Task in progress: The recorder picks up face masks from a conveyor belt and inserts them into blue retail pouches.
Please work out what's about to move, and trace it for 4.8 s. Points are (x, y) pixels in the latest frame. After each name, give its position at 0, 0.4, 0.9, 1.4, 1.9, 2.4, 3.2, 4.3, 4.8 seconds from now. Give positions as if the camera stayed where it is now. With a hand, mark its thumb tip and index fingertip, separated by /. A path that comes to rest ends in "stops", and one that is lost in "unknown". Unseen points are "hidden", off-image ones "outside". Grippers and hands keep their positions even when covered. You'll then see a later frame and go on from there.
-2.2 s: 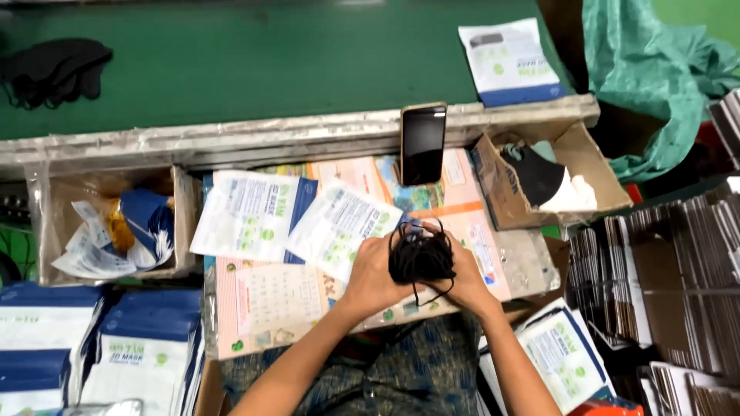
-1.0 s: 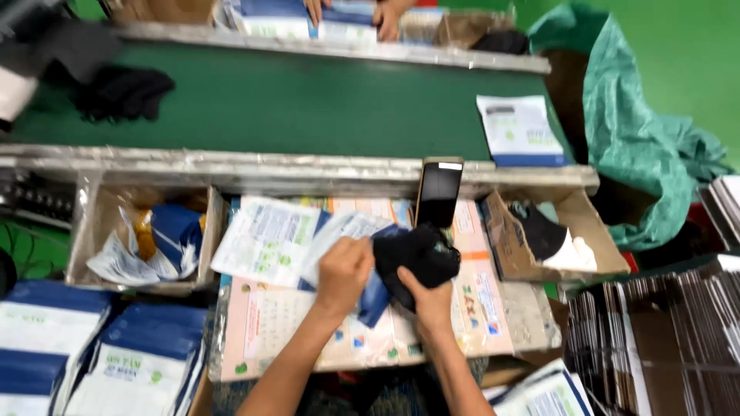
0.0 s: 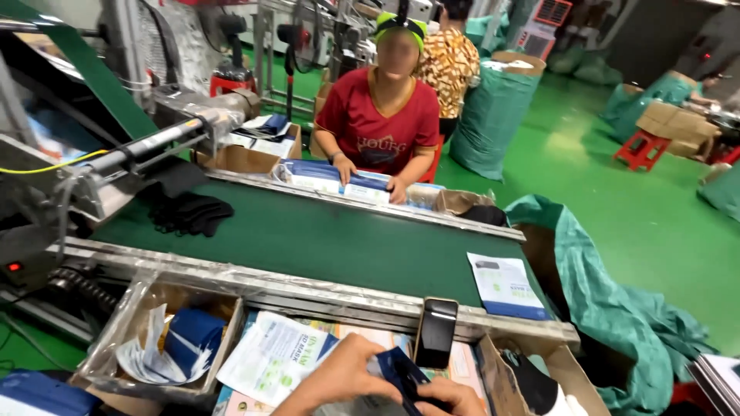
blue and white mask pouch: (376, 379) (395, 392) (398, 388) (392, 400) (456, 313) (499, 253) stops
blue and white mask pouch: (322, 383) (322, 383) (322, 383) (322, 383) (322, 383) (319, 381) (273, 349) (275, 345) (286, 346)
left hand: (401, 402)/(401, 372) (414, 399)/(409, 377) (422, 388)/(420, 379) (421, 395)/(416, 386) (385, 362)/(372, 319) outside/(378, 407) (335, 385)/(310, 342) (330, 381)/(324, 354) (290, 304)/(288, 280)
right hand: (418, 410)/(418, 398) (433, 405)/(426, 393) (450, 388)/(444, 386) (447, 401)/(449, 400) (508, 342)/(501, 345) (470, 372)/(465, 360) (359, 367)/(353, 370) (360, 343)/(355, 343) (382, 360)/(373, 362)

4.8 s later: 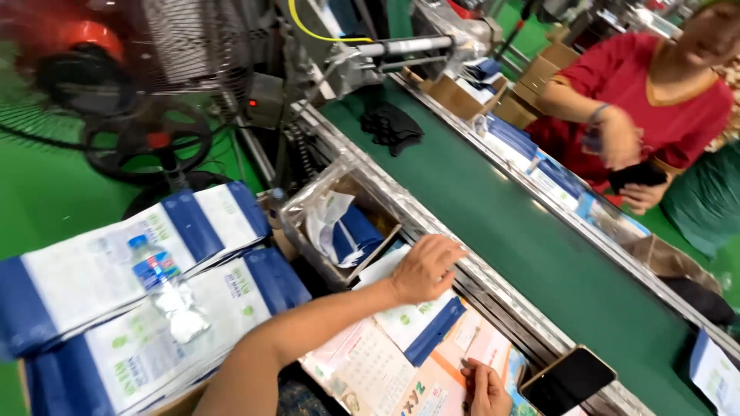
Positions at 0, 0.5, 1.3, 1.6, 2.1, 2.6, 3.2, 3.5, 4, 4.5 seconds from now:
stack of black masks: (391, 127) (391, 127) (572, 333) outside (537, 409) outside outside outside (522, 407) hidden
blue and white mask pouch: (414, 312) (414, 312) (414, 312) (414, 312) (414, 312) (414, 312) (419, 308) (414, 298) (461, 358) outside
left hand: (452, 273)/(465, 252) (456, 233)/(475, 200) (517, 316)/(534, 308) (485, 354)/(492, 328) outside/(493, 409) outside/(483, 401) (465, 357)/(470, 338) (446, 330)/(447, 320) (483, 352)/(500, 340) outside/(543, 385)
right hand: (481, 367)/(470, 362) (478, 381)/(475, 380) (592, 385)/(614, 359) outside outside outside/(491, 410) outside/(483, 409) outside/(499, 413) (488, 402)/(519, 394) outside

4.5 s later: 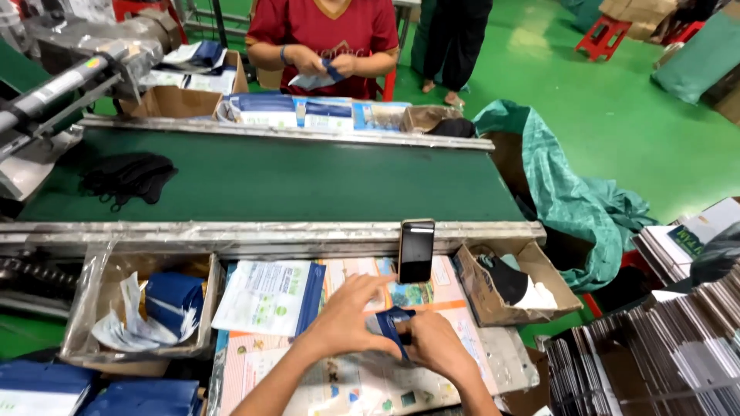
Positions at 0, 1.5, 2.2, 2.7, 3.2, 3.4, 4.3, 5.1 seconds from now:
stack of black masks: (127, 177) (196, 163) (441, 342) (378, 306) (384, 347) (380, 353) (387, 315) hidden
blue and white mask pouch: (376, 335) (486, 196) stops
blue and white mask pouch: (269, 297) (269, 297) (269, 297) (269, 297) (269, 297) (269, 297) (279, 298) (370, 341)
left hand: (395, 340)/(383, 278) (215, 187)/(201, 159) (329, 297)/(346, 286) (378, 336)/(377, 326) (378, 355)/(376, 325) (367, 362)/(374, 327) (322, 302)/(323, 301) (398, 343)/(391, 287)
right hand: (400, 345)/(408, 339) (479, 254)/(485, 240) (426, 315)/(421, 288) (399, 321)/(420, 295) (380, 362)/(384, 317) (373, 359)/(383, 307) (380, 332)/(385, 314) (400, 350)/(406, 341)

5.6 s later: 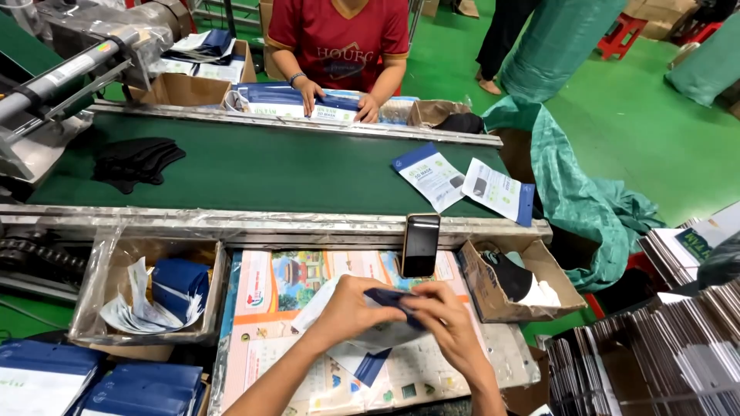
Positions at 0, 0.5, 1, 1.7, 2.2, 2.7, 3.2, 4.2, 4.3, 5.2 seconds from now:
stack of black masks: (136, 162) (136, 162) (136, 162) (368, 231) (494, 353) (434, 313) (432, 347) (422, 330) (422, 329) hidden
blue and white mask pouch: (387, 318) (388, 301) (440, 218) (494, 195) stops
blue and white mask pouch: (347, 344) (347, 344) (347, 344) (347, 344) (347, 344) (347, 344) (347, 344) (365, 330) (375, 316) (412, 351)
left hand: (402, 317)/(401, 303) (407, 295)/(405, 289) (314, 175)/(286, 137) (354, 237)/(363, 221) (353, 284)/(364, 274) (412, 338)/(405, 312) (434, 370)/(424, 320) (385, 325)/(385, 324) (374, 307)/(377, 294) (421, 346)/(420, 328)
right hand: (411, 321)/(406, 305) (419, 299)/(420, 292) (501, 228)/(496, 234) (395, 267)/(431, 209) (496, 341)/(479, 317) (449, 324)/(494, 301) (421, 362)/(435, 314) (406, 340)/(416, 325) (409, 337)/(413, 324) (424, 364)/(417, 344)

